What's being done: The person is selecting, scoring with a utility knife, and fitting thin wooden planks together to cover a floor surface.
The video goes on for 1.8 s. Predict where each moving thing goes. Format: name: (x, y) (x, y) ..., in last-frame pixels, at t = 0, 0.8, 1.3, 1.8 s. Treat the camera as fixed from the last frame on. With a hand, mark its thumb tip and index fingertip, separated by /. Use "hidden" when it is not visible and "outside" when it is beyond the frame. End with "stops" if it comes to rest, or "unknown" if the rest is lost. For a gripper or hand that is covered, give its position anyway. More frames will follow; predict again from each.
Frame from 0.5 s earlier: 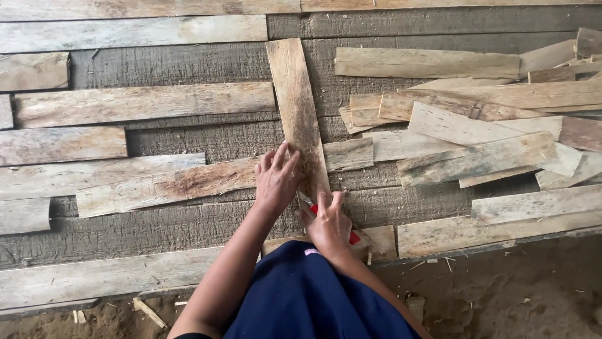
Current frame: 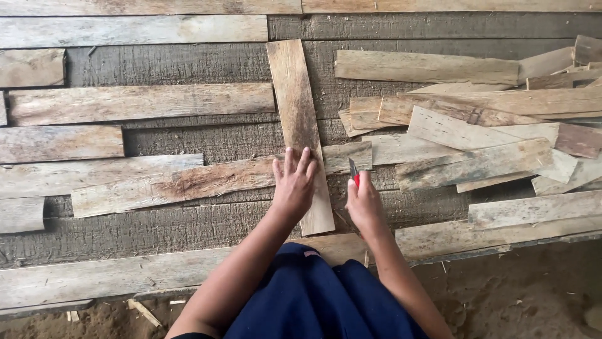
red utility knife: (357, 181) (334, 187) (337, 209) (335, 185)
right hand: (352, 182)/(352, 179) (322, 166)/(332, 158) (330, 189)/(337, 186) (323, 166)/(332, 164)

